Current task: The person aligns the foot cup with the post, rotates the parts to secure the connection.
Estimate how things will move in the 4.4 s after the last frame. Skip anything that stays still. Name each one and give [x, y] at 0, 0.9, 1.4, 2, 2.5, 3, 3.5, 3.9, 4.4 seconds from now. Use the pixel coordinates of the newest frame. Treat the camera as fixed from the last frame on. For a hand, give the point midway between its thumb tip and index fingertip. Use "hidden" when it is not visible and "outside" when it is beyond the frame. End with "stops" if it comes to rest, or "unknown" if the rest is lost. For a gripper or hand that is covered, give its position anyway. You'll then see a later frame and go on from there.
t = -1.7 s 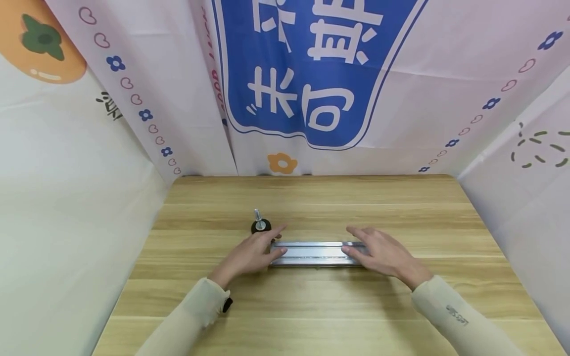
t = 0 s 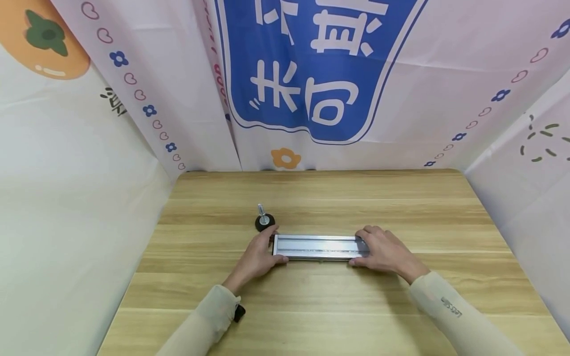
silver aluminum profile post: [328, 247] [329, 246] [329, 243] [330, 242] [331, 241] [329, 239] [326, 236] [323, 234] [321, 230]
left hand: [276, 240] [273, 240] [274, 236] [273, 231] [271, 224] [269, 217] [268, 207] [267, 200] [270, 192]
right hand: [345, 248] [346, 247] [344, 246] [343, 249] [341, 242] [342, 239] [339, 241] [335, 242] [333, 243]

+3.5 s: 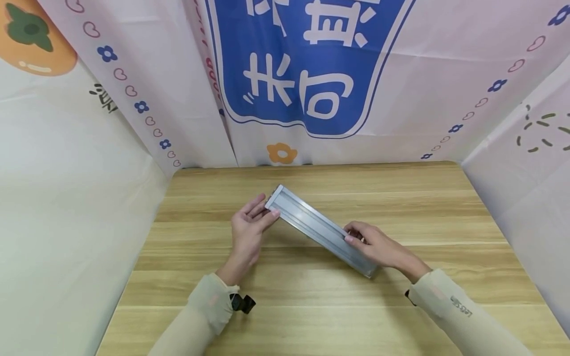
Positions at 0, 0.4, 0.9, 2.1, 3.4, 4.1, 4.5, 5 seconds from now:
left hand: [264, 204] [262, 196] [265, 188] [281, 178] [304, 193] [304, 198] stops
right hand: [335, 236] [331, 237] [329, 238] [324, 243] [322, 247] [321, 246] stops

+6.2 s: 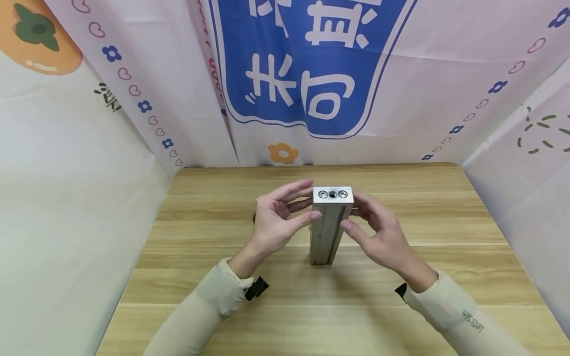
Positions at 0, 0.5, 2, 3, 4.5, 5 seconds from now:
left hand: [306, 199] [305, 200] [257, 207] [245, 211] [259, 214] [259, 216]

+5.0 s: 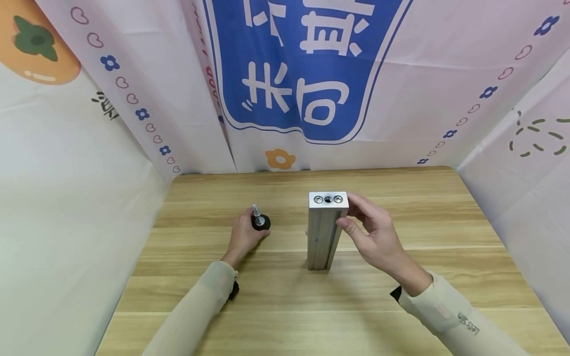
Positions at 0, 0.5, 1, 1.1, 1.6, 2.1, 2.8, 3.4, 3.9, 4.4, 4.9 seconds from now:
black foot cup with threaded stem: [259, 220] [258, 220] [259, 221] [259, 221] [258, 218] [263, 217] [268, 214] [276, 212] [276, 211] [275, 209] [276, 205]
left hand: [257, 221] [255, 222] [257, 226] [256, 226] [257, 224] [260, 222] [265, 218] [272, 217] stops

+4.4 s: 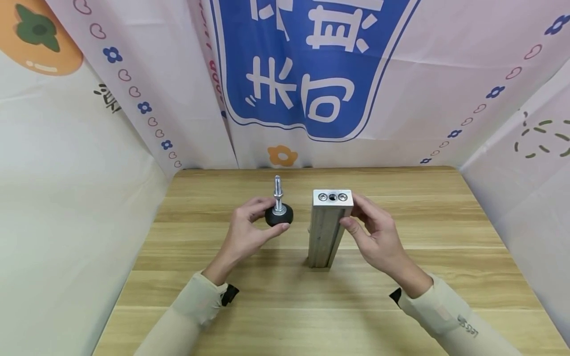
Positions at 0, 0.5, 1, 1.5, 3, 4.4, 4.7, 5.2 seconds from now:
black foot cup with threaded stem: [279, 207] [281, 203] [281, 204] [279, 199] [273, 189] [279, 177] [284, 175] [287, 177]
left hand: [275, 214] [277, 211] [278, 213] [274, 210] [256, 192] [255, 173] [258, 170] [261, 171]

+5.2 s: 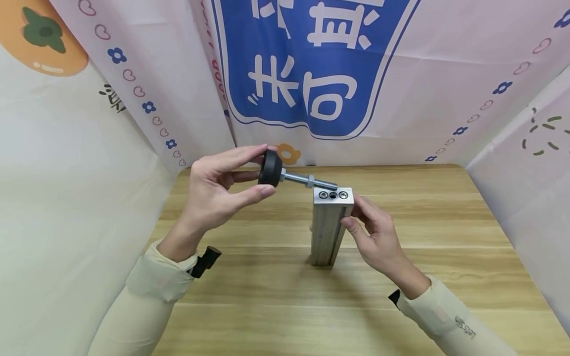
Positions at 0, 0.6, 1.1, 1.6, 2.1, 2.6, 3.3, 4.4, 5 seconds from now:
black foot cup with threaded stem: [287, 175] [290, 173] [296, 167] [304, 162] [317, 156] [331, 155] [340, 156] [342, 158] [337, 156]
left hand: [262, 169] [267, 165] [275, 156] [285, 147] [302, 148] [320, 147] [334, 147] [331, 141] [329, 142]

